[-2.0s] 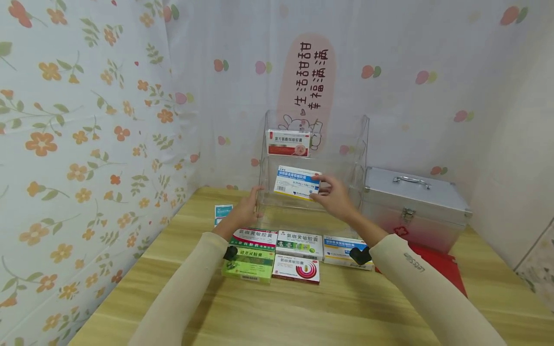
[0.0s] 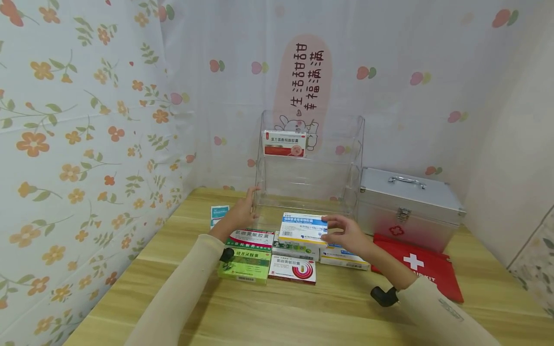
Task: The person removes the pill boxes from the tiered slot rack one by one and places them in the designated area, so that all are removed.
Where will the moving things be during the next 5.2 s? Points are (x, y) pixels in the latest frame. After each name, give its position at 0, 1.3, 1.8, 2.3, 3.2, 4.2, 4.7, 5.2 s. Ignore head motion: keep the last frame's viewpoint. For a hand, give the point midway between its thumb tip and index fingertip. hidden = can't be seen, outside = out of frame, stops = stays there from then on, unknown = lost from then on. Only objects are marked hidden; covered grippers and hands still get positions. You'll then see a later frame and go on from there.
blue, white and yellow pill box: (304, 229) (337, 249) (345, 264) (350, 270) (349, 278) (345, 278) stops
right hand: (324, 229) (360, 247) (368, 258) (372, 264) (371, 275) (367, 279) (371, 271) (361, 254)

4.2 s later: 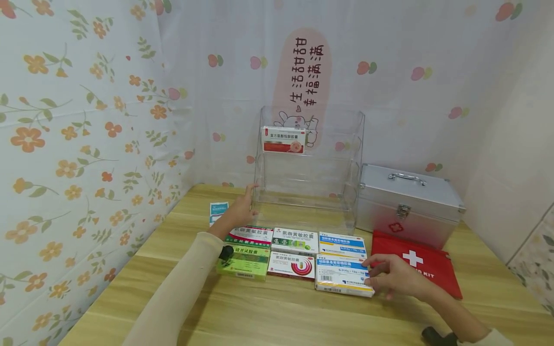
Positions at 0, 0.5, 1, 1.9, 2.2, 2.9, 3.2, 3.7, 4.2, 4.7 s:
right hand: (367, 276) (370, 268) (360, 251) (342, 214) (335, 202) (317, 176) (313, 165) (302, 151) (301, 147) (297, 145)

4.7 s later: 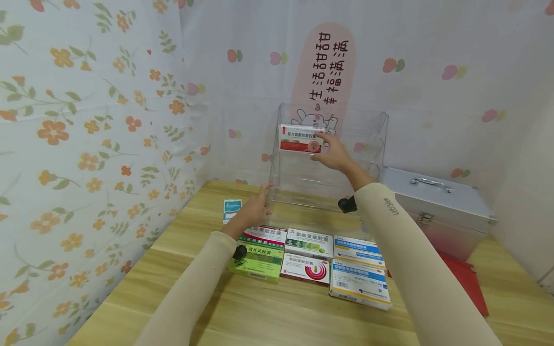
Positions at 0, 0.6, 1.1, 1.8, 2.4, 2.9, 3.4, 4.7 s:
white pill box with red band: (301, 139) (301, 139) (303, 137) (311, 128) (317, 135) (321, 152) (326, 166) (341, 200)
right hand: (315, 144) (316, 144) (317, 143) (325, 130) (333, 133) (340, 149) (347, 164) (367, 201)

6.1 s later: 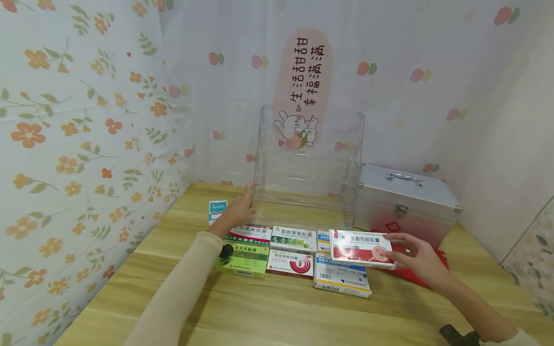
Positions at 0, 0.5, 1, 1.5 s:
white pill box with red band: (362, 248) (384, 264) (405, 279) (411, 296)
right hand: (390, 245) (411, 263) (434, 279) (439, 292)

